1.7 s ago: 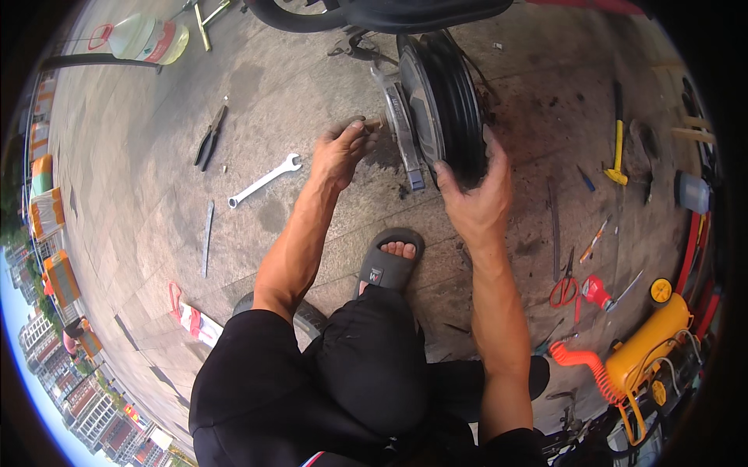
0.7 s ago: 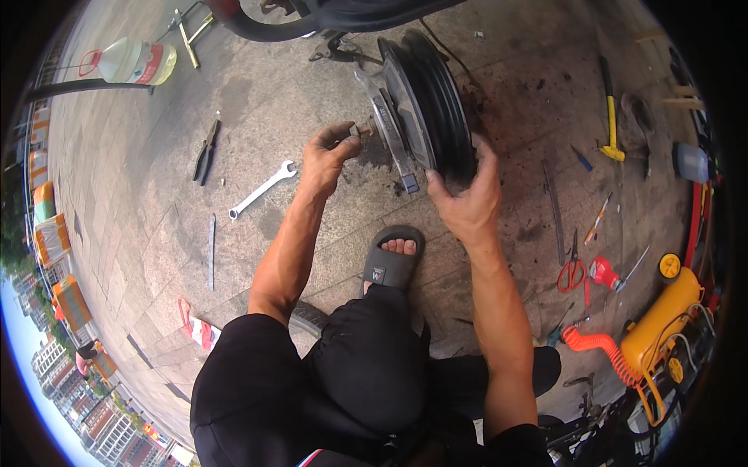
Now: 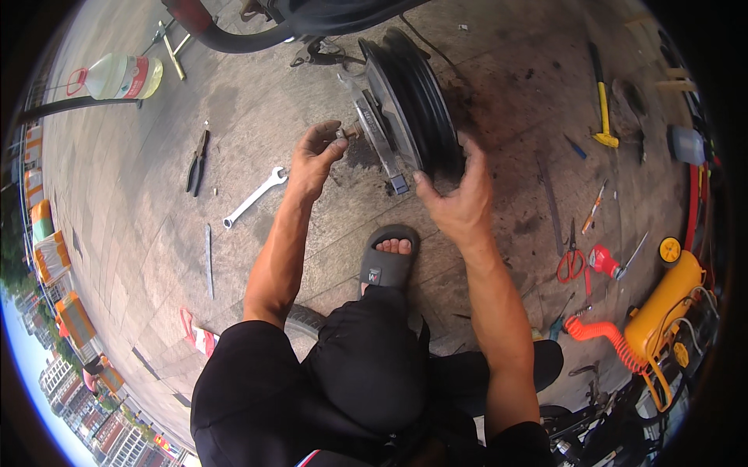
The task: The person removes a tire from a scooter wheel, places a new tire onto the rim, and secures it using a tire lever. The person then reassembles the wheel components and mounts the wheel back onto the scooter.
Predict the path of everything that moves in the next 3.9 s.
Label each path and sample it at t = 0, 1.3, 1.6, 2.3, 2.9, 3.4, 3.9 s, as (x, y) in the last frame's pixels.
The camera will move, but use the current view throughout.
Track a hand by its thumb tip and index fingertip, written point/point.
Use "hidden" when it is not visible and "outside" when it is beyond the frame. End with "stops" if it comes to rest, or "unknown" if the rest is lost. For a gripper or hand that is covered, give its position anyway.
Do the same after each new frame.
black scooter wheel rim with hub motor and brake plate: (409, 111) (419, 122) (424, 120) (435, 117) (426, 110) (432, 118) (431, 116)
black rubber tire: (298, 323) (298, 323) (279, 353) (182, 295) (276, 259) (184, 285) (260, 315)
left hand: (337, 132)/(340, 131) (308, 299)/(304, 299) (337, 330)/(313, 338) (256, 341)/(260, 313) (395, 341)/(339, 290) (266, 324)/(274, 338) (285, 358)/(307, 349)
right hand: (421, 175)/(459, 133) (398, 72)/(428, 36) unknown

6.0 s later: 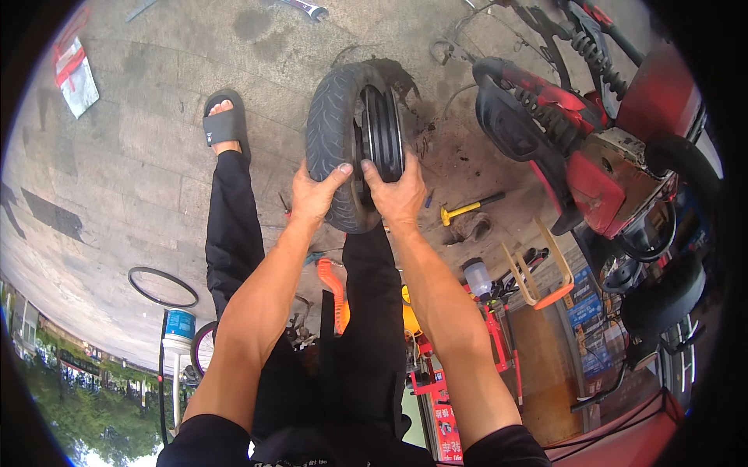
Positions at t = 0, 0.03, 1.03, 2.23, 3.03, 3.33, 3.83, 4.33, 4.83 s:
black scooter wheel rim with hub motor and brake plate: (381, 134) (379, 134) (365, 139) (374, 143) (395, 146) (412, 136) (429, 147) (438, 160) (442, 152)
black rubber tire: (342, 146) (341, 146) (338, 150) (349, 155) (415, 138) (433, 128) (440, 132) (455, 150) (439, 133)
left hand: (346, 166)/(330, 152) (346, 168)/(329, 154) (328, 145)/(323, 156) (329, 136)/(318, 152) (453, 162)/(433, 166) (480, 149)/(453, 149) (444, 152)/(425, 141) (438, 137)/(468, 72) (420, 125)/(460, 90)
right hand: (366, 164)/(403, 144) (364, 167)/(401, 147) (344, 159)/(377, 139) (377, 132)/(383, 132) (428, 216)/(458, 164) (456, 193)/(487, 153) (472, 175)/(516, 160) (385, 217)/(395, 212) (345, 217)/(351, 216)

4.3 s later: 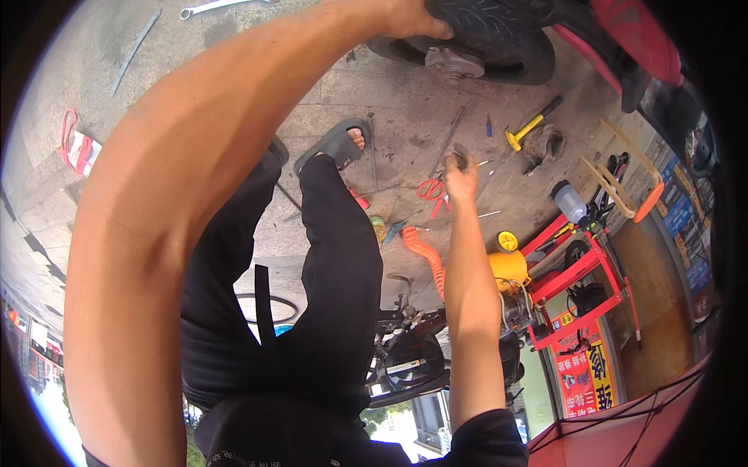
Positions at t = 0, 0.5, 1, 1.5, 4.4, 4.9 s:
black scooter wheel rim with hub motor and brake plate: (456, 56) (464, 55) (463, 49) (439, 43) hidden (456, 69)
black rubber tire: (467, 37) (447, 36) (458, 31) (420, 26) hidden (438, 68)
dark steel tire lever: (446, 142) (446, 142) (451, 134) (460, 136) (475, 88) (489, 98)
left hand: (440, 31)/outside (420, 34)/outside (423, 26)/outside (416, 7)/outside unknown
right hand: (444, 155)/(454, 148) (411, 176)/(417, 174) (426, 157)/(436, 159) (458, 160)/(462, 150) (506, 109)/(504, 98) (510, 121)/(510, 109)

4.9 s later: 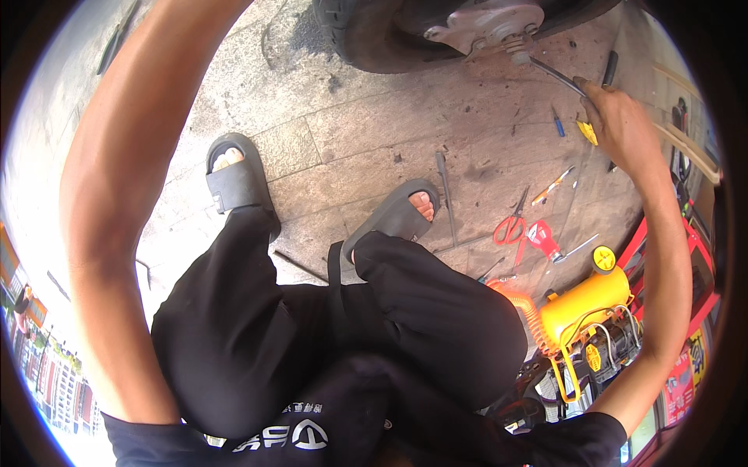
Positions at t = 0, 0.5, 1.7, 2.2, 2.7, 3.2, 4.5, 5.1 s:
black scooter wheel rim with hub motor and brake plate: (485, 18) (507, 42) (494, 57) (510, 25) (516, 59) (468, 57) (462, 6) outside
black rubber tire: (450, 29) (470, 46) (419, 61) (450, 13) (464, 31) (404, 30) outside outside
dark steel tire lever: (555, 74) (507, 132) (501, 96) (465, 102) (432, 100) (428, 100) (411, 110) (411, 110)
right hand: (593, 105)/(585, 85) (568, 191)/(557, 160) (540, 141)/(534, 122) (471, 151)/(480, 138) (421, 140)/(433, 139) (423, 159)/(435, 149) (460, 230)/(461, 227) (327, 302)/(323, 305)

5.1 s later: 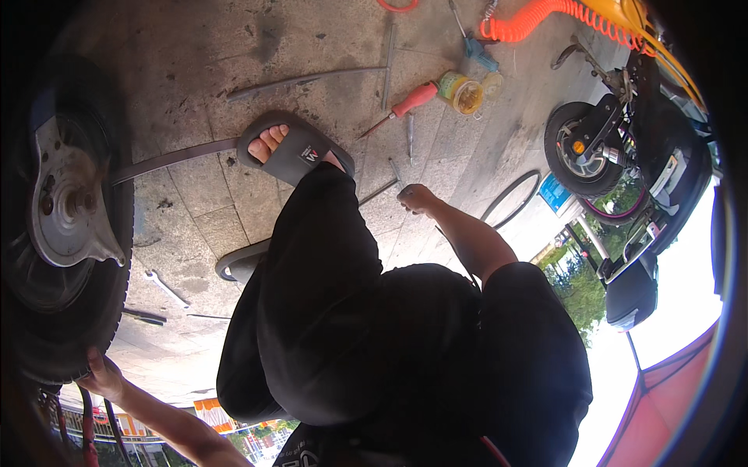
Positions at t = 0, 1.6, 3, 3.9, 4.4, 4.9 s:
black scooter wheel rim with hub motor and brake plate: (58, 210) hidden (52, 251) (54, 246) (58, 246) (58, 241)
black rubber tire: (64, 222) hidden (38, 272) (39, 262) (42, 261) (46, 259)
flat silver tire lever: (208, 316) (208, 316) (143, 130) (135, 148) (139, 141) hidden
left hand: (85, 347)/(57, 340) (232, 308)/(227, 310) (88, 314)/(50, 341) (88, 320)/(52, 312) (79, 317)/(48, 310) (80, 314)/(53, 307)

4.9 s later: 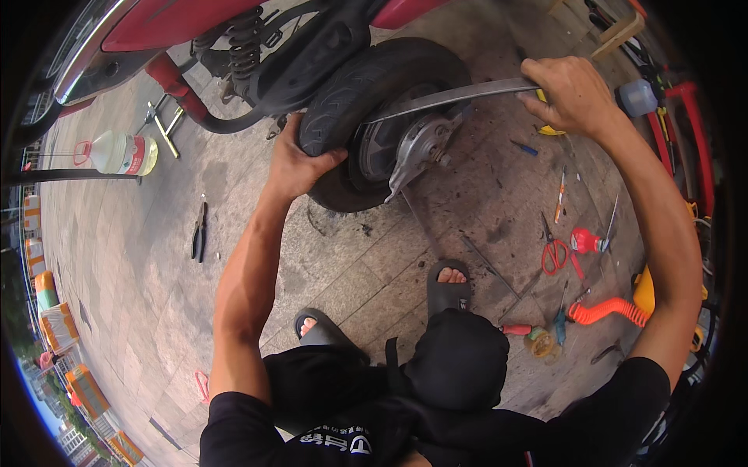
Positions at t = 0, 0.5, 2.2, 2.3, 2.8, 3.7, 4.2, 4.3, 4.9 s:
black scooter wheel rim with hub motor and brake plate: (403, 140) (402, 137) (404, 132) (400, 135) (402, 124) (410, 144) (404, 148) (404, 147) (389, 153)
black rubber tire: (383, 124) (383, 121) (379, 120) (377, 120) (384, 110) (395, 123) (390, 131) (389, 133) (369, 145)
flat silver tire lever: (456, 96) (422, 176) (492, 123) (493, 116) (480, 82) (420, 143) (369, 213) (357, 214) (389, 188)
left hand: (341, 152)/(319, 116) (339, 158)/(317, 123) (347, 162)/(320, 130) (343, 163)/(316, 133) (339, 139)/(292, 94) (366, 113)/(347, 77) stops
right hand: (532, 97)/(536, 80) (434, 211)/(427, 225) (539, 156)/(520, 132) (551, 136)/(526, 115) (552, 72)/(541, 61) (520, 131)/(511, 119) (418, 223)/(409, 226) (400, 211)/(391, 212) (385, 186)/(376, 193)

